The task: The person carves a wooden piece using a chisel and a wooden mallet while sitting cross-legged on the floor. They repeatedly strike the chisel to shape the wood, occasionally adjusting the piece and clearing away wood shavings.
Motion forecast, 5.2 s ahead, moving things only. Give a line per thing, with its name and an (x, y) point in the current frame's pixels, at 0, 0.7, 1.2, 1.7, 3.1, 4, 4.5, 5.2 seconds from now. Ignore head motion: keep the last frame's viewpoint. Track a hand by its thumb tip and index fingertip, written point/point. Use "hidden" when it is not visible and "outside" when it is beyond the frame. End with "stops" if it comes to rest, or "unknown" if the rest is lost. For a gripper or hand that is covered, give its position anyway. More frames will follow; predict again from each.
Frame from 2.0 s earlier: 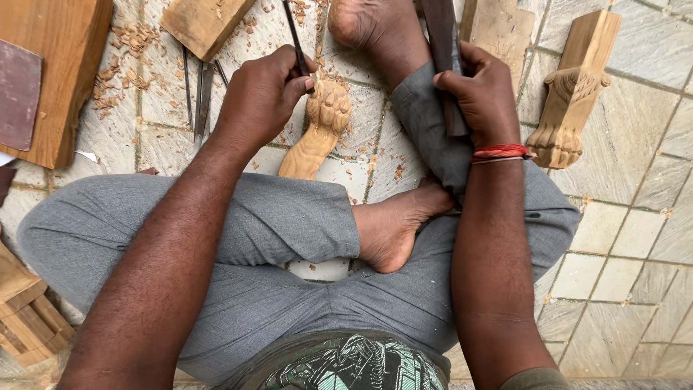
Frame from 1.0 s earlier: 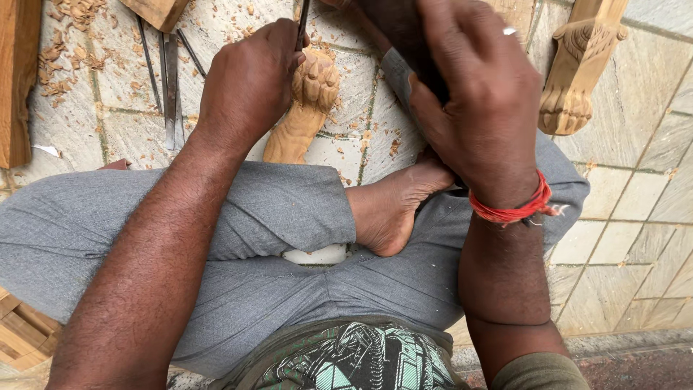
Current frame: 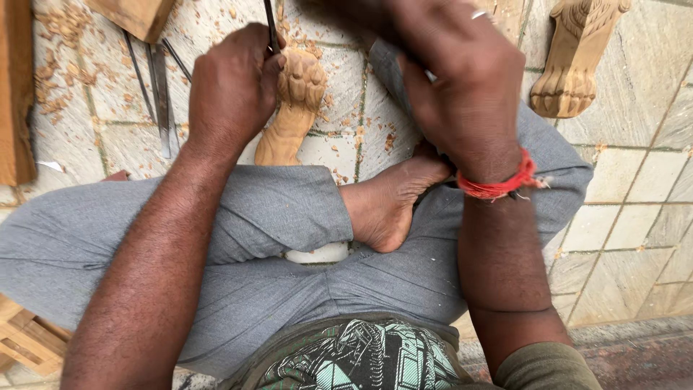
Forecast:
dark wooden mallet: (352, 11) (418, 14) (362, 11) (262, 4) (259, 39) (442, 19) (382, 8) outside
dark steel gouge chisel: (272, 26) (243, 21) (252, 27) (263, 51) (264, 78) (229, 33) (250, 33) (279, 46)
left hand: (283, 53)/(273, 49) (268, 45)/(259, 39) (272, 52)/(265, 49) (274, 61)/(263, 59) (266, 61)/(260, 73) (251, 37)/(247, 34) (267, 38)/(265, 35) (270, 44)/(267, 49)
right hand: (414, 58)/outside (433, 68)/outside (395, 72)/(409, 2) (381, 69)/(354, 24) (369, 71)/(352, 36) (424, 63)/(469, 2) (403, 77)/(440, 9) (396, 66)/(387, 29)

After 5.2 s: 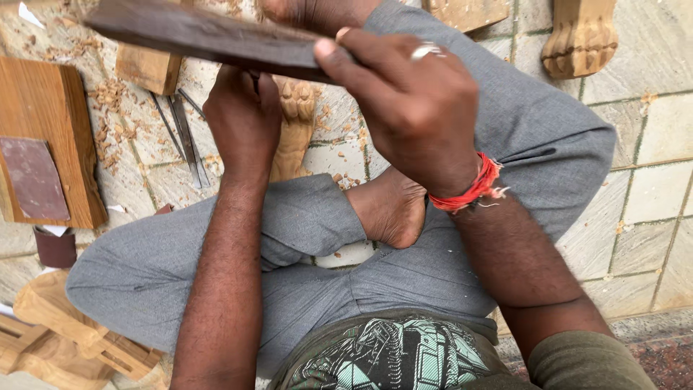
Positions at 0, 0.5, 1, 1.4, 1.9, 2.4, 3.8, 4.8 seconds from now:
dark wooden mallet: (227, 39) (320, 23) outside outside outside outside outside outside
dark steel gouge chisel: (254, 79) (221, 74) (137, 136) (78, 180) stops
narrow dark steel chisel: (192, 104) (192, 104) (192, 104) (192, 104) (192, 104) (204, 131) (260, 17) (258, 21)
left hand: (260, 74)/(257, 78) (252, 69)/(251, 62) (178, 162)/(167, 160) (230, 119)/(212, 136) (231, 125)/(222, 135) (231, 121)/(225, 113) (274, 28)/(267, 23) (272, 30)/(264, 29)
right hand: (355, 77)/(331, 48) (372, 72)/(380, 18) (432, 0)/outside outside (405, 1)/outside (405, 1)/outside (354, 37)/outside (330, 17)/outside

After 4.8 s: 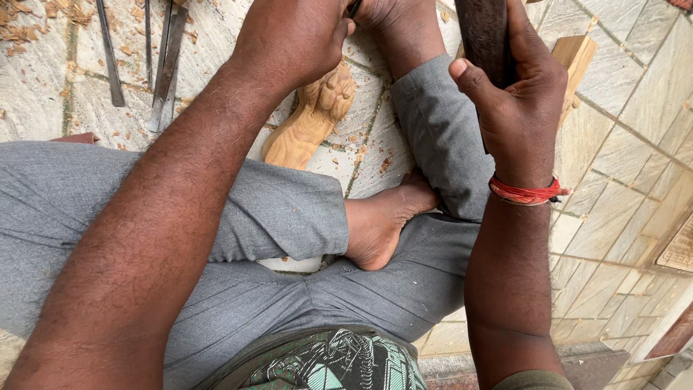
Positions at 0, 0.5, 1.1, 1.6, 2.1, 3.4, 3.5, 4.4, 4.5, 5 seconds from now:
dark wooden mallet: (484, 32) (467, 36) (481, 35) (477, 43) (485, 66) (495, 102) (495, 110) (493, 124) (491, 128) (489, 117)
carved wooden lion-paw leg: (306, 125) (306, 125) (306, 125) (306, 125) (306, 125) (306, 125) (306, 125) (322, 123) (321, 119) (322, 36)
narrow dark steel chisel: (353, 9) (348, 13) (348, 17) (352, 21) (350, 47) (327, 40) (309, 29) (240, 84) stops
left hand: (346, 22)/(337, 15) (347, 29)/(332, 20) (348, 33)/(327, 21) (349, 33)/(335, 28) (359, 41)/(351, 26) (371, 43)/(374, 41) (318, 18)/(310, 16) (326, 157)/(296, 106) (308, 149)/(295, 110) (332, 89)/(350, 86)
right hand: (450, 61)/outside (446, 68)/(478, 15) (466, 60)/(489, 28) (463, 73)/(485, 24) (457, 97)/(492, 34) (477, 164)/(488, 125) (482, 164)/(491, 126) (485, 171)/(492, 126) (483, 169)/(488, 125) (478, 156)/(478, 116)

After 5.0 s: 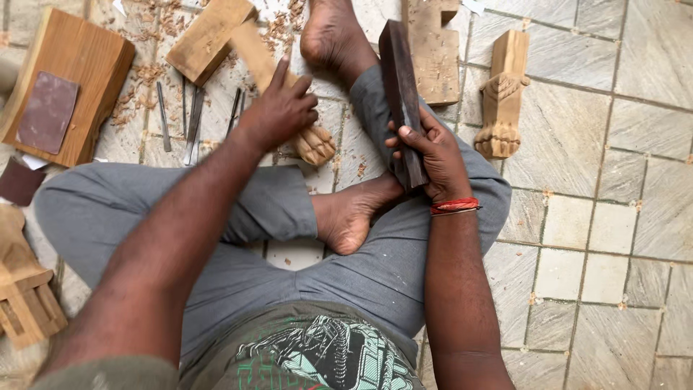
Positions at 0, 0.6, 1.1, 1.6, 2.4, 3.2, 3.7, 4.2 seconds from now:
dark wooden mallet: (402, 100) (386, 92) (394, 82) (386, 72) (390, 61) (396, 34) (379, 41) (397, 70)
carved wooden lion-paw leg: (271, 85) (279, 92) stops
flat steel chisel: (192, 125) (192, 125) (192, 125) (192, 125) (192, 125) (181, 129) (192, 104) (315, 192)
left hand: (292, 121)/(308, 116) (251, 108)/(249, 93) (262, 152)/(255, 139) (304, 166)/(292, 128) (180, 143)/(189, 137) (186, 143)/(169, 148) (195, 134)/(189, 135) (306, 206)/(305, 199)
right hand: (399, 131)/(400, 104) (393, 124)/(396, 97) (410, 91)/(401, 99) (402, 94)/(394, 86) (397, 112)/(417, 89) (401, 77)/(421, 60) (390, 87)/(396, 71) (327, 212)/(320, 192)

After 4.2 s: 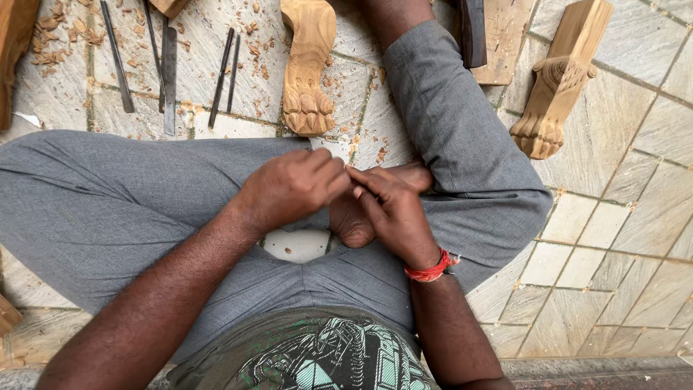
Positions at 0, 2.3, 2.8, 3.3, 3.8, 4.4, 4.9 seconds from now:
dark wooden mallet: (472, 30) hidden (507, 113) (491, 111) (487, 106) (471, 100) (548, 114)
flat steel chisel: (349, 173) (450, 77) (462, 77) (463, 77) (445, 77) (437, 78) (366, 82)
left hand: (330, 182)/(330, 175) (317, 86)/(314, 58) (319, 88)/(318, 60) (318, 88)/(318, 61) (319, 90)/(319, 63) (318, 96)/(317, 68) (322, 93)/(318, 55)
right hand: (355, 194)/(348, 169) (488, 109)/(506, 105) (480, 121)/(502, 120) (490, 134)/(511, 110) (498, 140)/(518, 110) (494, 144)/(515, 112) (521, 138)/(561, 104)

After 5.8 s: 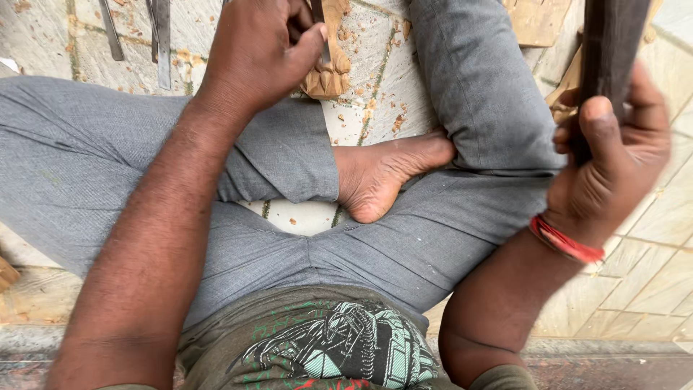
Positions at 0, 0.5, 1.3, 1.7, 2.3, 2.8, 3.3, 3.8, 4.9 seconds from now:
dark wooden mallet: (610, 54) outside (541, 24) stops
carved wooden lion-paw leg: (330, 38) (330, 38) outside (345, 35) (336, 50) (340, 52) (344, 64) (344, 75) (343, 81)
flat steel chisel: (319, 24) (361, 49) (413, 120) (389, 159) (373, 150) (373, 149) (371, 148) (375, 145) (369, 138)
left hand: (324, 31)/(313, 21) (354, 97)/(342, 95) (354, 12)/outside (357, 57)/outside (363, 58)/outside (364, 56)/outside (368, 36)/outside (372, 39)/(336, 25) (372, 23)/(338, 13)
right hand: (590, 104)/(620, 67) outside/(586, 4) (431, 148)/(419, 127) (399, 186)/(401, 162) (384, 176)/(386, 155) (383, 173)/(385, 154) (384, 171)/(384, 156) (386, 169)/(383, 149) (380, 163)/(380, 144)

